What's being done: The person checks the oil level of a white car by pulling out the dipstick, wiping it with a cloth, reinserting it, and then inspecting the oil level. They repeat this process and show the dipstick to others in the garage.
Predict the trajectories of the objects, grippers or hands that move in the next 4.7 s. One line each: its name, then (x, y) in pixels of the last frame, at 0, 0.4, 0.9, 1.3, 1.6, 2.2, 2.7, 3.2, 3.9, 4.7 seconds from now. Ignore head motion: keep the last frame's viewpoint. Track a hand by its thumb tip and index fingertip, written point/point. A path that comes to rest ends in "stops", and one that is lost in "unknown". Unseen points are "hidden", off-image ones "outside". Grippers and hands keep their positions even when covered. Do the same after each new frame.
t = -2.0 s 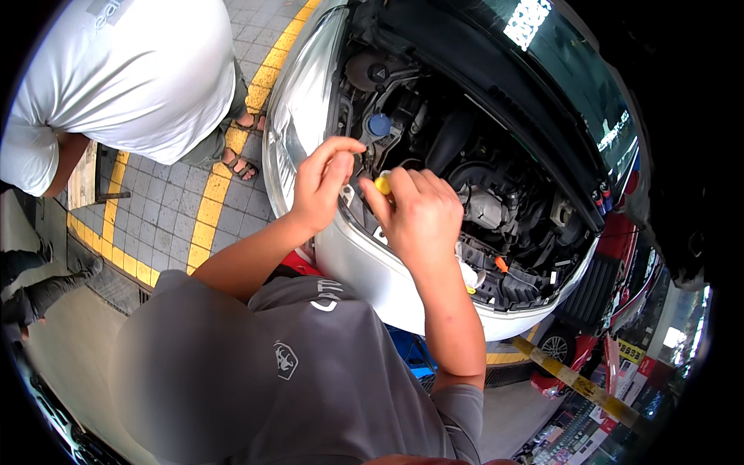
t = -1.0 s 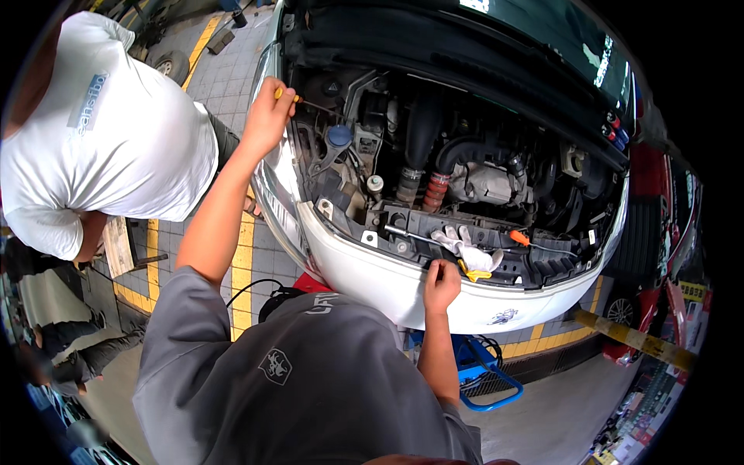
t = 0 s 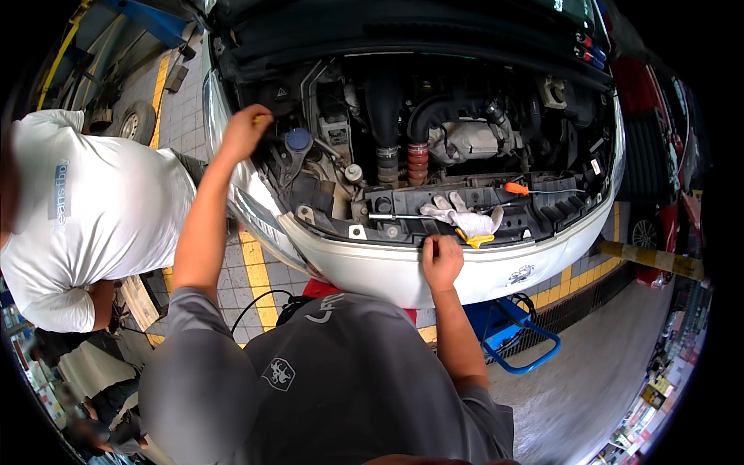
oil dipstick with yellow handle: (300, 127) (281, 122) (274, 134) (290, 138) (291, 136) (351, 135) (361, 140) hidden hidden (320, 187)
left hand: (269, 117)/(267, 115) (220, 114)/(219, 117) (222, 126)/(223, 135) (227, 141)/(226, 150) (235, 135)/(233, 139) (346, 137)/(339, 138) (353, 144)/(349, 146) (371, 142)/(370, 144) (374, 143)/(371, 140) (300, 223)/(292, 222)
right hand: (431, 241)/(432, 244) (430, 242)/(433, 244) (430, 242)/(432, 246) (358, 164)/(350, 174) (337, 132)/(331, 136) (372, 186)/(371, 184) (441, 235)/(441, 229) (440, 234)/(438, 232) (439, 233)/(437, 231) (314, 229)/(302, 235)

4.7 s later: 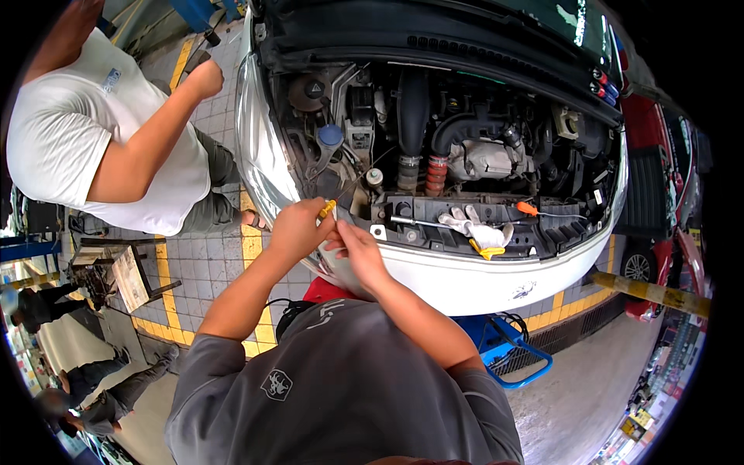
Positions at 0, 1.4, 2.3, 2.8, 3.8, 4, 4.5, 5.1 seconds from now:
oil dipstick with yellow handle: (352, 183) (262, 216) (464, 369) (472, 411) (460, 416) (459, 415) (455, 416) (454, 420)
left hand: (327, 215)/(319, 213) (283, 154)/(314, 173) (446, 415)/(450, 412) outside (440, 464)/outside stops
right hand: (341, 223)/(326, 228) (253, 226)/(245, 241) (442, 440)/(439, 434) (448, 456)/(450, 449) outside outside outside outside

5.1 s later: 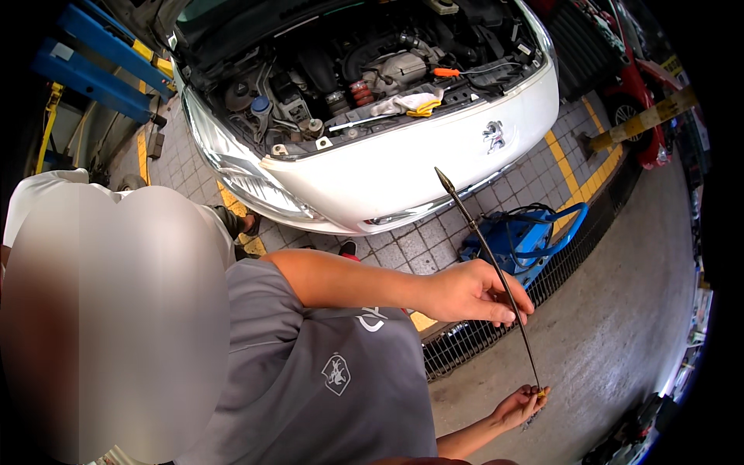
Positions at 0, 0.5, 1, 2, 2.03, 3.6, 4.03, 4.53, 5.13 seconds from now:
oil dipstick with yellow handle: (506, 286) (508, 285) (509, 285) (509, 290) (509, 290) (493, 249) (488, 223) (462, 173) (403, 147)
left hand: (507, 321)/(529, 310) (510, 315)/(523, 309) (512, 309)/(517, 312) (514, 313)/(516, 315) (514, 314)/(516, 315) (516, 286)/(516, 279) (501, 234)/(507, 235) (449, 153)/(464, 155) (387, 132)/(385, 115)
right hand: (536, 397)/(543, 395) (541, 402)/(544, 394) (540, 403)/(527, 401) (533, 395)/(512, 400) (532, 394)/(511, 399) (521, 347)/(508, 353) (526, 330)/(520, 329) (547, 296)/(545, 284) (536, 199)/(528, 197)

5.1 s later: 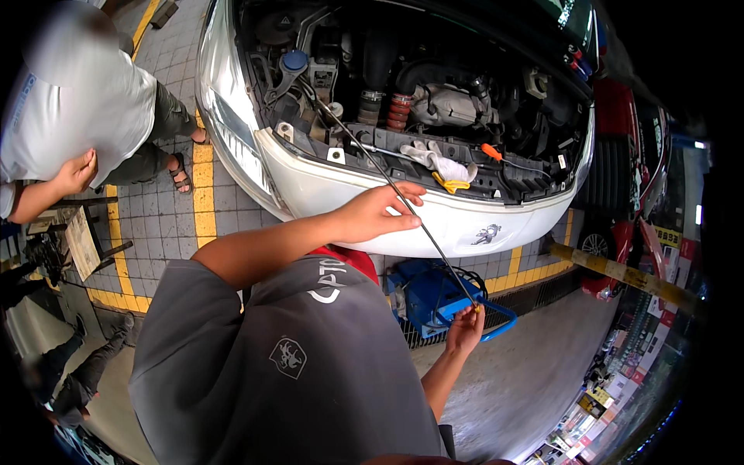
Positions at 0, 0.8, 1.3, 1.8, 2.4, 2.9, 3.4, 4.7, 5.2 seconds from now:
oil dipstick with yellow handle: (412, 212) (521, 152) (432, 63) (318, 35) (260, 39) hidden hidden (273, 47) (269, 63)
left hand: (416, 224)/(423, 194) (311, 187)/(312, 173) (322, 129)/(322, 119) (334, 135)/(331, 137) (332, 136)/(332, 135) (328, 135)/(329, 134) (250, 99)/(250, 92) (246, 37)/(242, 44) (220, 59)/(211, 71)
right hand: (483, 313)/(479, 306) (578, 190)/(580, 184) (509, 56)/(514, 45) outside (268, 15)/(270, 9) (226, 51)/(227, 52) (231, 56)/(233, 55) (476, 190)/(481, 186) (478, 190)/(482, 185)

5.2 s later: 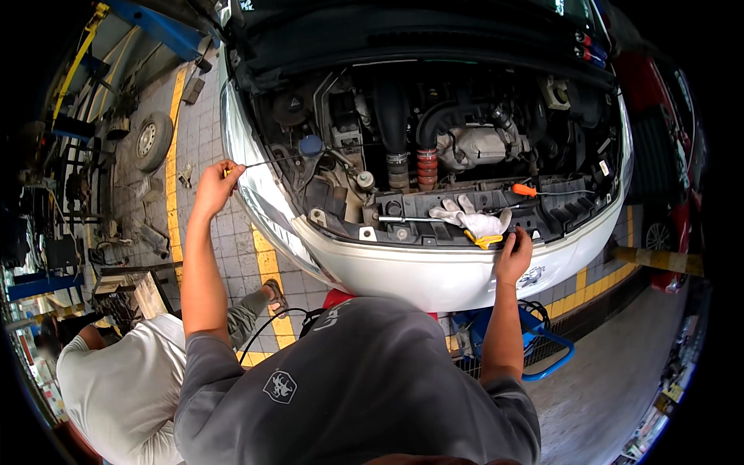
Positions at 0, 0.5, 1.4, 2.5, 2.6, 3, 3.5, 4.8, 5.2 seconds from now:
oil dipstick with yellow handle: (285, 159) (223, 208) (297, 299) (253, 407) (250, 417) (231, 419) outside outside outside
left hand: (240, 166)/(236, 177) (149, 241)/(155, 251) (287, 387)/(305, 384) (277, 422)/(283, 416) (277, 427)/(282, 421) (266, 427)/(266, 423) (218, 464)/(216, 459) outside outside
right hand: (514, 235)/(518, 228) (514, 234)/(519, 228) (383, 318)/(374, 309) (265, 327)/(267, 318) (259, 326)/(261, 318) (228, 356)/(229, 347) (202, 374)/(203, 370) (188, 443)/(188, 439) (176, 438)/(177, 434)

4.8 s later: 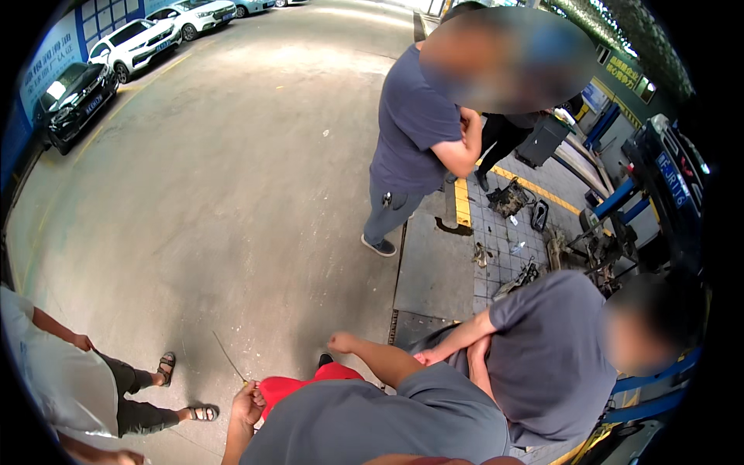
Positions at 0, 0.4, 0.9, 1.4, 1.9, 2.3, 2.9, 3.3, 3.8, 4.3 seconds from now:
oil dipstick with yellow handle: (230, 358) (194, 213) (220, 162) (290, 100) (343, 63) (387, 69) (433, 70) (464, 77) (499, 99) (518, 124)
left hand: (250, 381)/(256, 385) (226, 248)/(231, 251) (221, 205)/(223, 209) (251, 152)/(250, 154) (331, 78)/(331, 82) (382, 76)/(383, 79) (426, 75)/(428, 78) (458, 80)/(459, 84) (489, 97)/(486, 98) (505, 115)/(502, 119)
right hand: (329, 347)/(332, 345) (329, 286)/(335, 290) (324, 224)/(323, 231) (335, 122)/(337, 126) (349, 142)/(347, 150) (393, 89)/(393, 93) (423, 70)/(425, 74) (457, 80)/(453, 80) (489, 98)/(486, 97) (512, 123)/(510, 121)

